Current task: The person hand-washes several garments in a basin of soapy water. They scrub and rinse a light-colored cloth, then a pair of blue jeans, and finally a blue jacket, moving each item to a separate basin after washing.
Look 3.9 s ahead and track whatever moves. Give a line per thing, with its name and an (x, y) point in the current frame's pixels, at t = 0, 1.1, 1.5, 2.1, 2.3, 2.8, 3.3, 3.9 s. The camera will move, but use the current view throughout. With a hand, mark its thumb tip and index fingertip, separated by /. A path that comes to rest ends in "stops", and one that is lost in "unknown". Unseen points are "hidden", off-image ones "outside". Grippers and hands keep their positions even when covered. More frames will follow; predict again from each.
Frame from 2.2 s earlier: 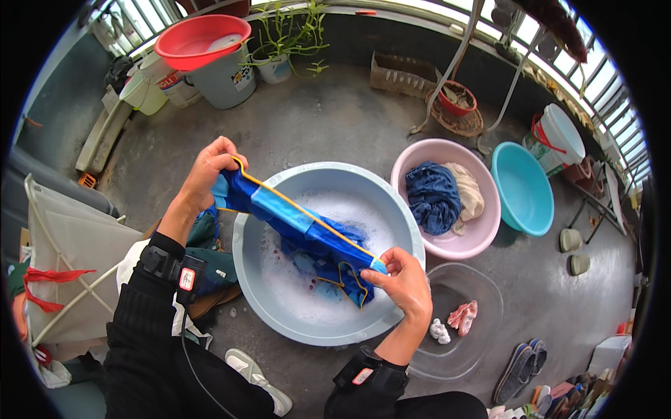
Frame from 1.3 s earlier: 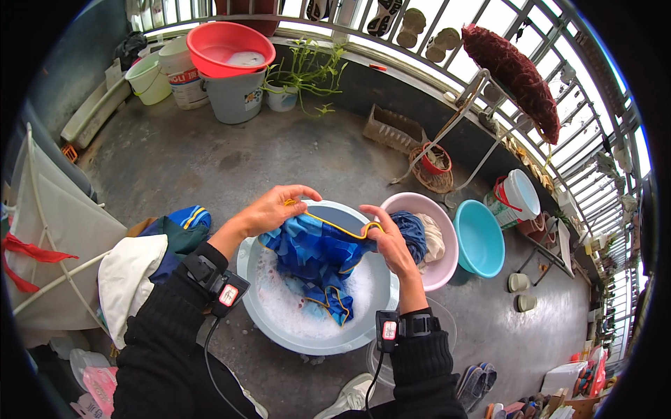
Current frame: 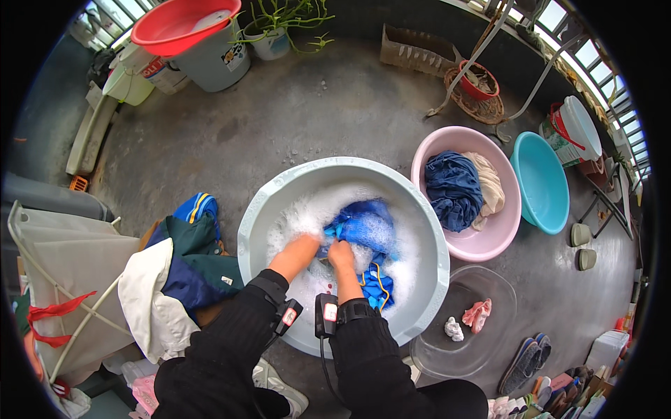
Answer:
blue garment with yellow trim: (360, 237) (355, 256) (351, 248) (365, 259) (361, 261) (362, 260) (349, 246) (360, 252)
left hand: (308, 248)/(315, 241) (333, 238)/(322, 250) (318, 249)/(305, 247) (347, 242)/(332, 254) (348, 244)/(340, 248) (352, 255)/(349, 254) (317, 241)/(316, 225) (334, 244)/(337, 235)
right hand: (333, 234)/(337, 244) (334, 243)/(322, 254) (367, 239)/(354, 231) (352, 234)/(332, 233) (348, 241)/(330, 237) (348, 247)/(338, 245) (337, 239)/(344, 238) (351, 227)/(331, 227)

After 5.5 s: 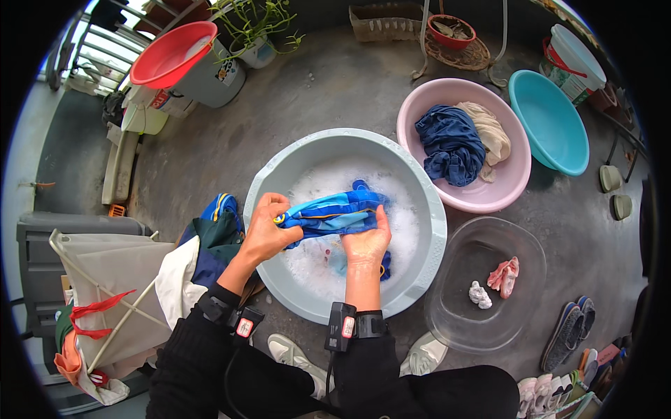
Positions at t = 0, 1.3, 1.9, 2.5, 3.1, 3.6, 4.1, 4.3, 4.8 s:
blue garment with yellow trim: (338, 216) (351, 227) (342, 219) (345, 231) (345, 229) (343, 234) (343, 230) (336, 247) (338, 229)
left hand: (295, 224)/(290, 217) (338, 220)/(329, 229) (338, 236)/(332, 209) (336, 223)/(331, 232) (335, 219)/(328, 208) (337, 222)/(332, 231) (324, 227)/(321, 212) (353, 254)/(348, 246) (341, 232)/(331, 245)
right hand: (380, 207)/(363, 193) (344, 218)/(329, 222) (365, 218)/(336, 206) (352, 213)/(343, 215) (354, 210)/(333, 207) (344, 220)/(333, 222) (354, 210)/(321, 208) (360, 206)/(320, 212) (335, 215)/(323, 219)

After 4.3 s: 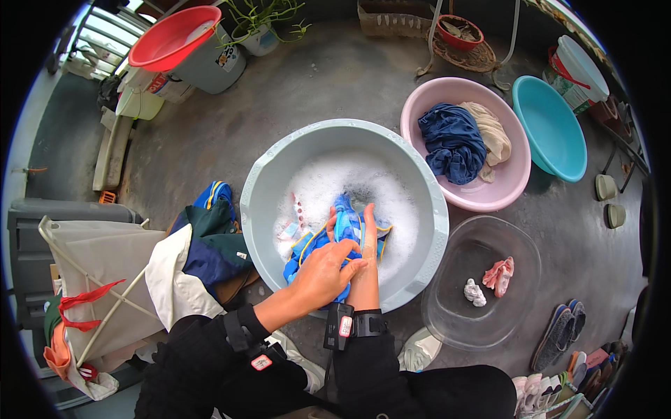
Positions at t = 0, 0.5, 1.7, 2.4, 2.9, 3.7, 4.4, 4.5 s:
blue garment with yellow trim: (335, 239) (338, 221) (325, 223) (332, 219) (308, 237) (306, 236) (340, 211) (330, 236)
left hand: (353, 247)/(348, 239) (342, 224)/(331, 237) (348, 231)/(338, 241) (328, 212)/(323, 198) (348, 220)/(341, 229) (353, 226)/(344, 235) (345, 208)/(339, 182) (346, 223)/(346, 203)
right hand: (360, 199)/(319, 203) (335, 207)/(322, 210) (339, 201)/(328, 214) (355, 196)/(342, 200) (355, 202)/(328, 209) (339, 206)/(324, 213) (359, 190)/(368, 176) (353, 208)/(359, 195)

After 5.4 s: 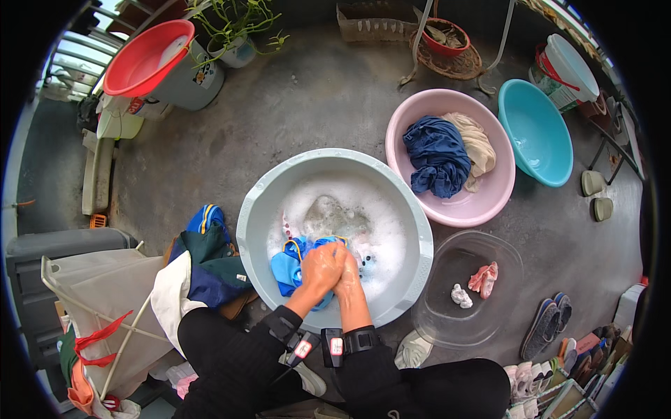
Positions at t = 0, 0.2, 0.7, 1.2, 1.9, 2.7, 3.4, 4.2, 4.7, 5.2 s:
blue garment with yellow trim: (304, 260) (303, 274) (327, 238) (314, 243) (308, 254) (322, 266) (310, 266) (326, 212) (335, 247) (328, 221)
left hand: (343, 240)/(337, 253) (333, 244)/(327, 254) (329, 222)/(315, 212) (333, 261)/(332, 251) (351, 228)/(343, 238) (328, 240)/(324, 228) (349, 236)/(337, 245) (329, 197)/(328, 190) (323, 230)/(322, 217) (308, 222)/(308, 208)
right hand: (333, 241)/(325, 248) (329, 240)/(320, 250) (356, 226)/(352, 228) (347, 224)/(336, 219) (338, 221)/(329, 224) (347, 224)/(345, 224) (353, 216)/(338, 222) (346, 225)/(312, 220) (335, 215)/(340, 217) (338, 213)/(325, 213)

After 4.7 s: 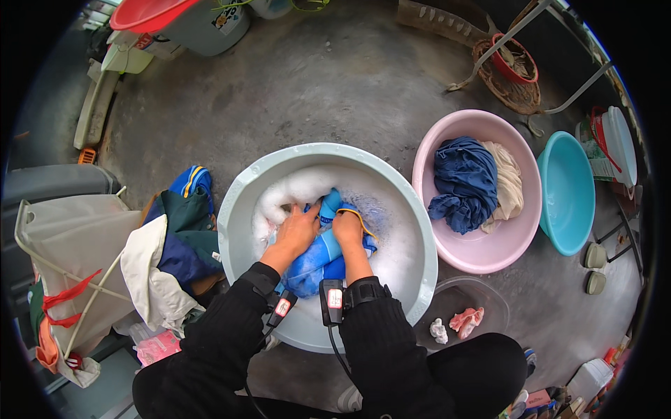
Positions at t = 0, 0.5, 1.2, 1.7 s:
blue garment with yellow trim: (325, 246) (325, 223) (330, 234) (337, 235)
left hand: (317, 225)/(319, 210) (303, 221)/(306, 202) (305, 226)/(300, 235) (313, 242)/(311, 223)
right hand: (334, 211)/(338, 213) (340, 218)/(325, 212) (320, 233)/(305, 234) (333, 230)/(302, 224)

